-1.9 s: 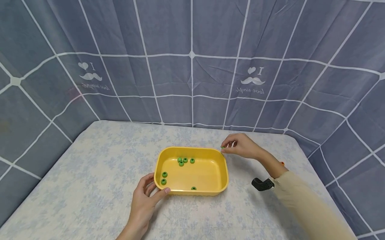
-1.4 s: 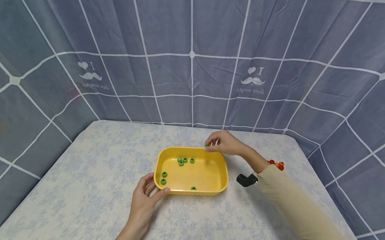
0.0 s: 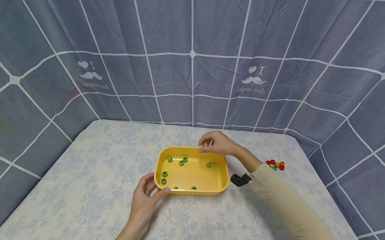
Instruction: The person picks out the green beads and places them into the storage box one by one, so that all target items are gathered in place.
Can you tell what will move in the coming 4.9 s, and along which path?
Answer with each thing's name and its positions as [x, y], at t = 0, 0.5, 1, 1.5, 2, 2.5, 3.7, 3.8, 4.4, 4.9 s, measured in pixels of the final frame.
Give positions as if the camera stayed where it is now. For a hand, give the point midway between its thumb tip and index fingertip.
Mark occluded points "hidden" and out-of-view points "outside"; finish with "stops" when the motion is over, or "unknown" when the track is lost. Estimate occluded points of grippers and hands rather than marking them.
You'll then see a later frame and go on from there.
green bead: [275, 168] [275, 168] [275, 168] [275, 168] [275, 168] [275, 168] [274, 167] [275, 167] [277, 161] [270, 154]
right hand: [197, 150] [208, 148] [221, 147] [235, 151] [252, 154] [265, 158] [271, 170] [271, 169] [272, 162] [266, 156]

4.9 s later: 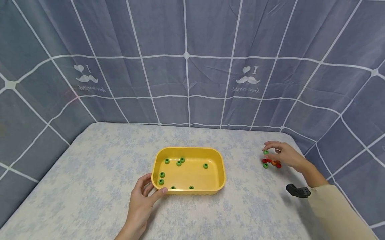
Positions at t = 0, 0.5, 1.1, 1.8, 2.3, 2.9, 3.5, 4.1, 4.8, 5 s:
green bead: [265, 152] [253, 148] [236, 147] [217, 146] [203, 146] [190, 147] [176, 181] stops
right hand: [262, 155] [250, 150] [233, 149] [215, 149] [202, 149] [189, 150] [192, 149] [205, 146] [235, 141] [244, 142]

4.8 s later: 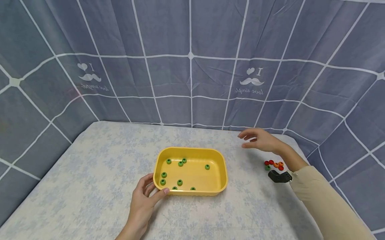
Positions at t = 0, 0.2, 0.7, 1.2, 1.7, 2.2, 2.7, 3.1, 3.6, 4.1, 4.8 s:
green bead: [268, 167] [268, 167] [268, 167] [268, 167] [269, 169] [268, 161] [266, 156] [261, 154] [254, 152] [248, 152] [236, 153]
right hand: [238, 142] [247, 144] [262, 158] [264, 169] [265, 171] [263, 163] [262, 157] [257, 155] [251, 154] [244, 154] [234, 155]

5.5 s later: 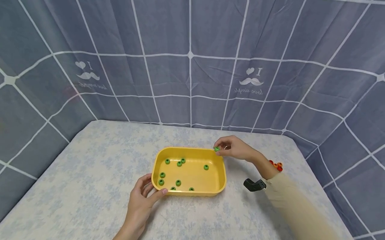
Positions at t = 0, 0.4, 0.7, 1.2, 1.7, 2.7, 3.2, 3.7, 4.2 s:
green bead: [217, 149] [207, 147] [202, 147] [191, 150] [184, 152] [165, 186] stops
right hand: [213, 152] [203, 150] [199, 150] [188, 153] [181, 155] [175, 154] [181, 153] [191, 151] [200, 149]

